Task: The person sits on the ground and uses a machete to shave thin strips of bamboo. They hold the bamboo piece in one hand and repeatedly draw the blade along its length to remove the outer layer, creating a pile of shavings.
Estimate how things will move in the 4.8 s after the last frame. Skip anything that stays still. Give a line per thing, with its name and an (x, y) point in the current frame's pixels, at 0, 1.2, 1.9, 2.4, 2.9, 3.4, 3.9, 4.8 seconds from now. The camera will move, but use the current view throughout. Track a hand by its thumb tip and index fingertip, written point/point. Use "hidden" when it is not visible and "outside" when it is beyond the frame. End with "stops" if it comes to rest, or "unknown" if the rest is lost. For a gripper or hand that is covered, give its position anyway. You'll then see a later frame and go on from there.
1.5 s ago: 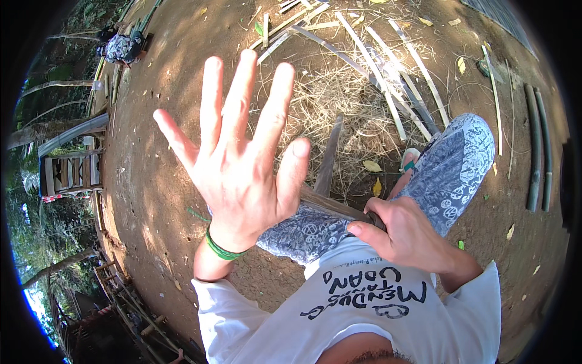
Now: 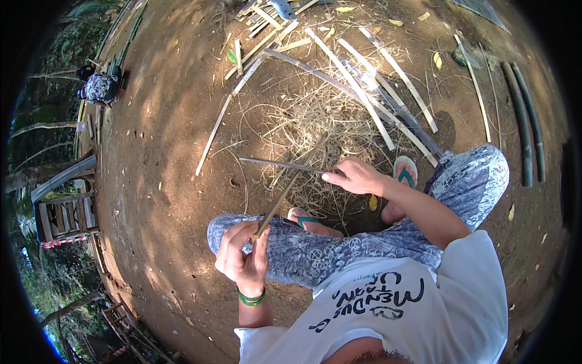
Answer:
machete with dark steel blade: (293, 167) (305, 152) (265, 196) (275, 200) (275, 190) (295, 175) (301, 160) (324, 156)
flat tan bamboo strip: (285, 194) (269, 200) (284, 212) (284, 212) (281, 208) (270, 202) stops
left hand: (267, 225)/(253, 226) (235, 235)/(222, 236) (267, 249)/(255, 241) (260, 259)/(255, 251) (258, 260)/(252, 247) (242, 251)/(236, 240) stops
right hand: (327, 176)/(347, 178) (326, 165)/(347, 184) (316, 234)/(317, 231) (321, 230)/(336, 235) (324, 212)/(337, 217) (325, 191)/(337, 198) (324, 181)/(337, 189) (340, 166)/(355, 174)

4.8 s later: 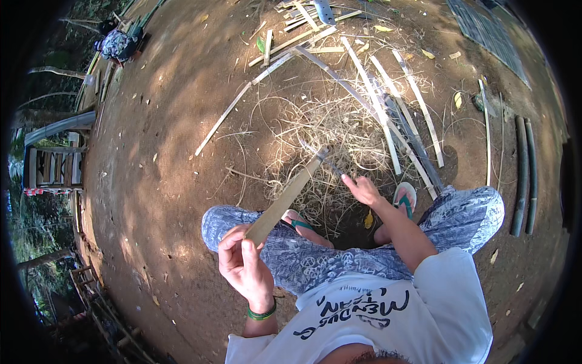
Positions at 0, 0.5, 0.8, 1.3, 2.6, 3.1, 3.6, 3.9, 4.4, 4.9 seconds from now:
machete with dark steel blade: (330, 166) (314, 171) (330, 166) (318, 155) (312, 161) (333, 163) (332, 161) (308, 133) (282, 226) (289, 243)
flat tan bamboo strip: (286, 197) (286, 197) (285, 198) (286, 200) (271, 189) (275, 186) (275, 186) (286, 190) (319, 207) (328, 216)
left hand: (246, 243)/(244, 232) (239, 240)/(237, 231) (241, 241)/(241, 231) (245, 240)/(244, 226) (220, 227)/(222, 215) (221, 220)/(223, 209) (220, 217)/(222, 206) (243, 217)/(243, 209) (316, 232)/(297, 220) (331, 244)/(310, 231)
right hand: (344, 179)/(356, 189) (336, 178)/(350, 187) (342, 174)/(356, 186) (333, 164)/(349, 181) (328, 183)/(337, 194) (339, 180)/(347, 194) (341, 172)/(350, 190) (332, 170)/(336, 195) (357, 274)/(373, 258) (361, 277)/(381, 258)

